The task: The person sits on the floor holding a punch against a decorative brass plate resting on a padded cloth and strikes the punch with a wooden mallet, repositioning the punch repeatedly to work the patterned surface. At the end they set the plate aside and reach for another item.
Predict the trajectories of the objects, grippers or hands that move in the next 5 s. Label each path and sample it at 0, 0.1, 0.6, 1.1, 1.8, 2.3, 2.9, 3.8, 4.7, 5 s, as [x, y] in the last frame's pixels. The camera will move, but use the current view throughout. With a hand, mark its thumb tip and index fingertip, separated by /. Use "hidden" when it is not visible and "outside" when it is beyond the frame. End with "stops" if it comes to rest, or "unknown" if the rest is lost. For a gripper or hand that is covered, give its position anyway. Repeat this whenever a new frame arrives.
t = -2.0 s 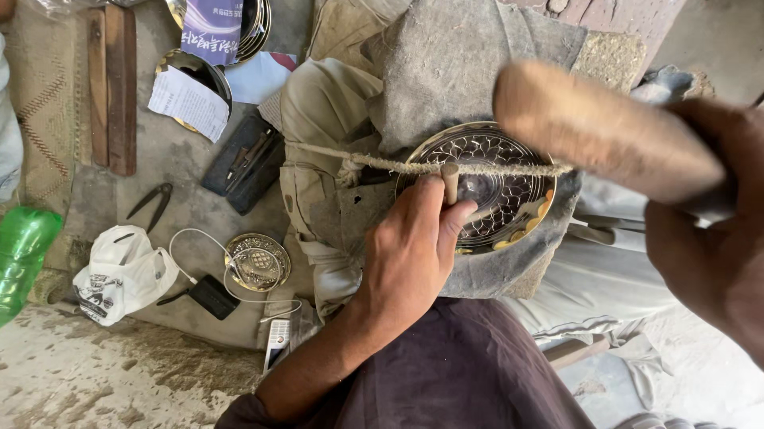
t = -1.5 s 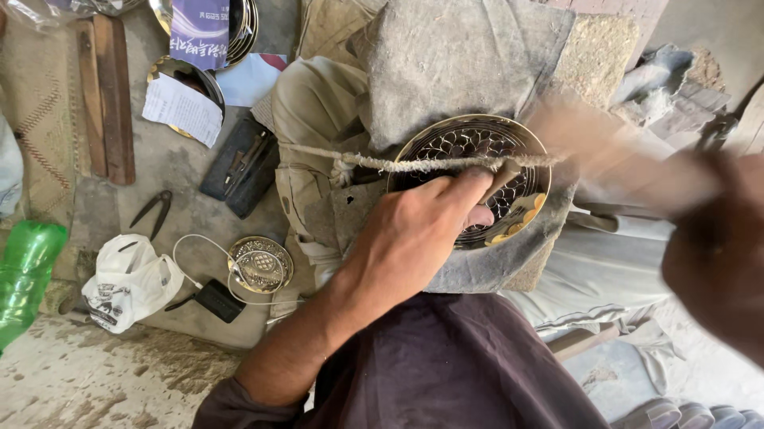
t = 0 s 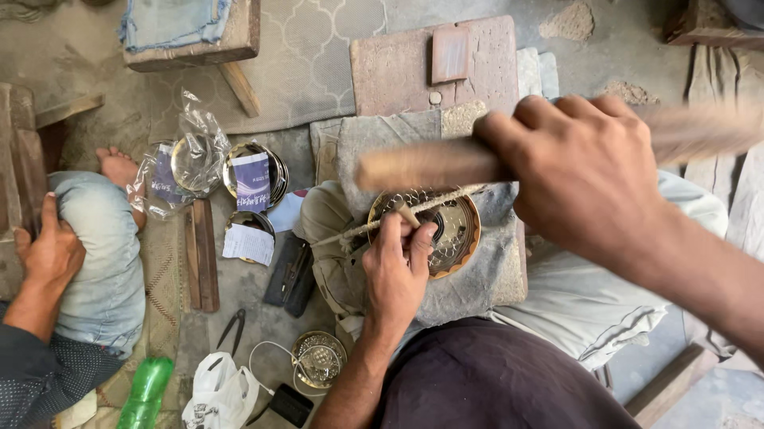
wooden mallet: [549, 145] [572, 169] [580, 265] [591, 292] [607, 245] [584, 192] [568, 166] [575, 195] [539, 172] [472, 168]
small punch: [408, 217] [419, 215] [476, 230] [476, 233] [482, 220] [410, 217] [403, 222] [461, 217] [402, 228] [410, 230]
left hand: [433, 225]/[415, 227] [439, 225]/[422, 221] [460, 248]/[473, 223] [470, 258]/[475, 228] [463, 237]/[479, 217] [420, 230]/[408, 225] [427, 227]/[412, 228] [462, 243]/[454, 216] [429, 230]/[411, 235] [432, 230]/[416, 239]
right hand: [520, 152]/[509, 128] [551, 164]/[531, 136] [589, 290]/[597, 248] [576, 312]/[602, 284] [566, 256]/[586, 228] [544, 231]/[568, 205] [567, 200]/[586, 160] [605, 209]/[597, 171] [567, 190]/[559, 153] [507, 147]/[469, 123]

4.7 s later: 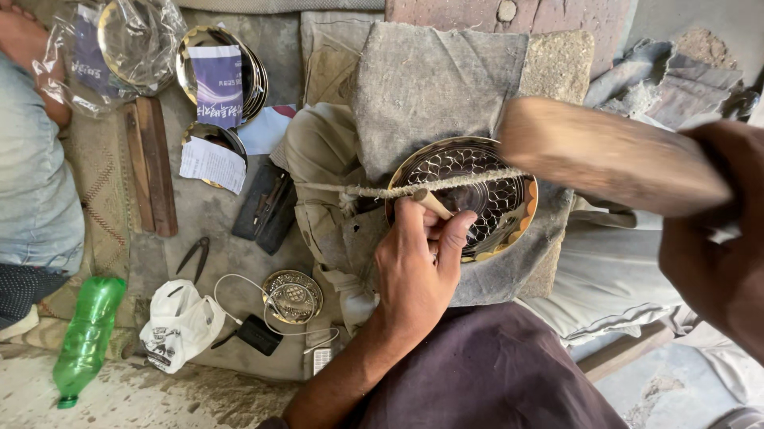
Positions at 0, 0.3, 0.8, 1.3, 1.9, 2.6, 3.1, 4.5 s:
wooden mallet: [639, 164] [570, 153] [602, 135] [667, 230] [652, 268] [546, 163] [616, 207] [590, 145]
small punch: [434, 205] [443, 208] [455, 202] [524, 208] [517, 215] [352, 199] [430, 201] [453, 191]
left hand: [472, 216]/[443, 215] [474, 215]/[447, 220] [485, 219]/[461, 211] [514, 239]/[513, 205] [514, 240]/[520, 214] [369, 213]/[348, 197] [453, 224]/[434, 204] [481, 203]/[455, 202]
right hand: [670, 197]/[681, 146] [634, 133]/[596, 85] [690, 161]/[676, 86] [697, 249]/[698, 207] [670, 290]/[687, 248] [527, 205]/[563, 163] [555, 250]/[596, 217] [640, 139]/[619, 95]

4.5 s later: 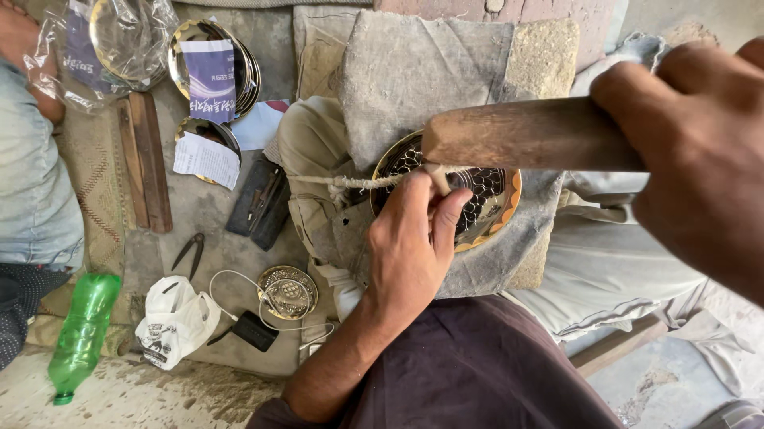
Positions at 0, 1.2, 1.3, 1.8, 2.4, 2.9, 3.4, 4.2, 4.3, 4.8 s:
wooden mallet: [573, 133] [655, 167] [603, 167] [592, 157] [625, 226] [710, 277] [667, 286] [641, 146] [589, 160] [666, 189]
small punch: [439, 181] [500, 180] [479, 181] [456, 184] [524, 204] [536, 207] [537, 239] [479, 182] [464, 185] [506, 187]
left hand: [467, 193]/[442, 192] [495, 207]/[495, 177] [485, 207]/[474, 178] [476, 205]/[455, 187] [502, 228]/[508, 200] [508, 237]/[524, 202] [496, 234]/[530, 228] [482, 214]/[473, 182] [478, 205]/[458, 188] [506, 221]/[496, 189]
right hand: [621, 127]/[600, 83] [655, 207]/[657, 161] [654, 194]/[650, 143] [661, 155]/[631, 100] [661, 241]/[670, 209] [638, 292]/[669, 278] [614, 293]/[653, 273] [651, 177]/[651, 133] [631, 165]/[624, 122] [690, 218]/[687, 170]

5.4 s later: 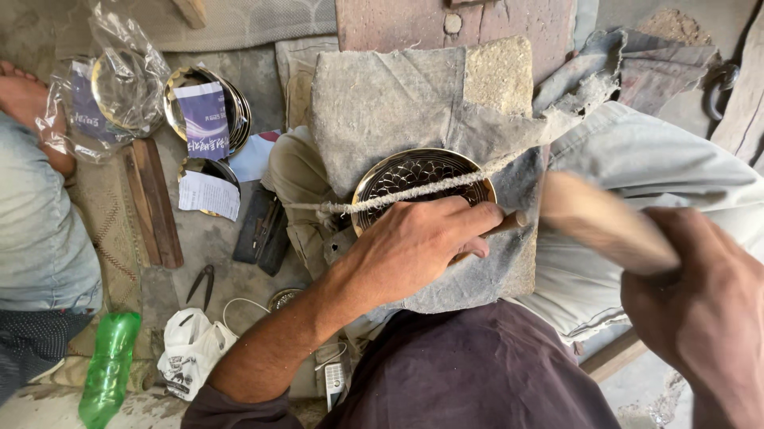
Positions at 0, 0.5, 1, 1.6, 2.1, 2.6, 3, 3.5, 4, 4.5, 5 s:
wooden mallet: [633, 236] [666, 296] [516, 238] [565, 194] [727, 159] [482, 117] [453, 123] [396, 132] [514, 177] [629, 75] [645, 107]
small punch: [507, 223] [511, 264] [314, 227] [289, 242] [395, 209] [403, 205] [396, 218] [395, 226] [414, 208] [435, 189] [454, 201]
left hand: [487, 256]/[489, 225] [476, 261]/[502, 253] [336, 241]/[319, 218] [317, 252]/[295, 234] [426, 222]/[407, 216] [428, 216]/[408, 216] [426, 221]/[404, 229] [434, 229]/[411, 239] [399, 236]/[369, 217] [452, 215]/[426, 182] [456, 226]/[449, 185]
right hand: [634, 256]/[650, 217] [599, 298]/[624, 286] [488, 270]/[519, 234] [517, 227]/[559, 181] [654, 247]/[701, 182] [579, 86]/[519, 50] [531, 85]/[470, 62] [480, 110]/[440, 92] [595, 152]/[545, 119] [656, 150]/[637, 103] [641, 165]/[643, 107]

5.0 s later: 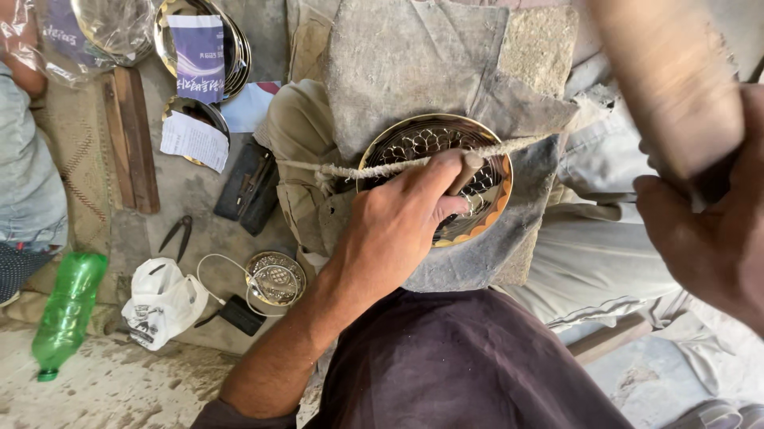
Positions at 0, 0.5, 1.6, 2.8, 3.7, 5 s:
wooden mallet: [674, 101] [647, 175] [620, 281] [524, 159] [579, 331] [584, 129]
small punch: [464, 174] [489, 184] [490, 195] [403, 192] [501, 266] [426, 173]
left hand: [461, 201]/[462, 155] [467, 215]/[483, 179] [460, 201]/[490, 181] [424, 198]/[402, 187] [476, 231]/[506, 243] [429, 201]/[424, 164]
right hand: [656, 162]/[673, 100] [639, 227]/[654, 187] [575, 312]/[616, 312] [602, 165]/[583, 117] [538, 322]/[580, 318] [555, 160]/[572, 122]

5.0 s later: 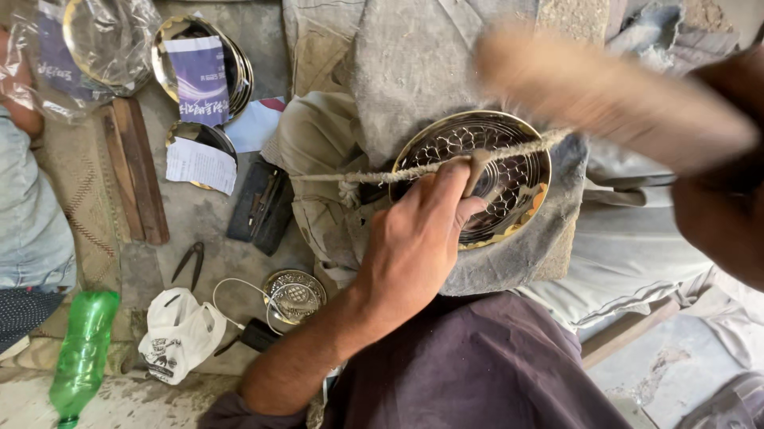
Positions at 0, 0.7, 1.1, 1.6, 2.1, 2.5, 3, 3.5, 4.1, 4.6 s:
wooden mallet: [645, 110] [708, 217] [683, 274] [594, 300] [687, 237] [652, 130] [713, 72] [695, 179] [595, 356] [595, 356]
small punch: [474, 173] [536, 196] [552, 232] [543, 262] [539, 210] [467, 173] [463, 171] [476, 163] [446, 268] [437, 271]
left hand: [478, 201]/[472, 163] [508, 228]/[522, 193] [504, 220]/[532, 216] [502, 235]/[515, 241] [502, 215]/[515, 207] [471, 206]/[460, 169] [482, 200]/[460, 170] [467, 190]/[470, 163] [464, 294]/[442, 270] [459, 291]/[439, 280]
right hand: [613, 145]/[629, 104] [645, 273]/[680, 252] [601, 298]/[645, 280] [573, 307]/[602, 308] [600, 264]/[634, 250] [674, 163]/[666, 117] [696, 136]/[691, 86] [650, 204]/[677, 172] [645, 225]/[695, 180] [681, 211]/[736, 158]

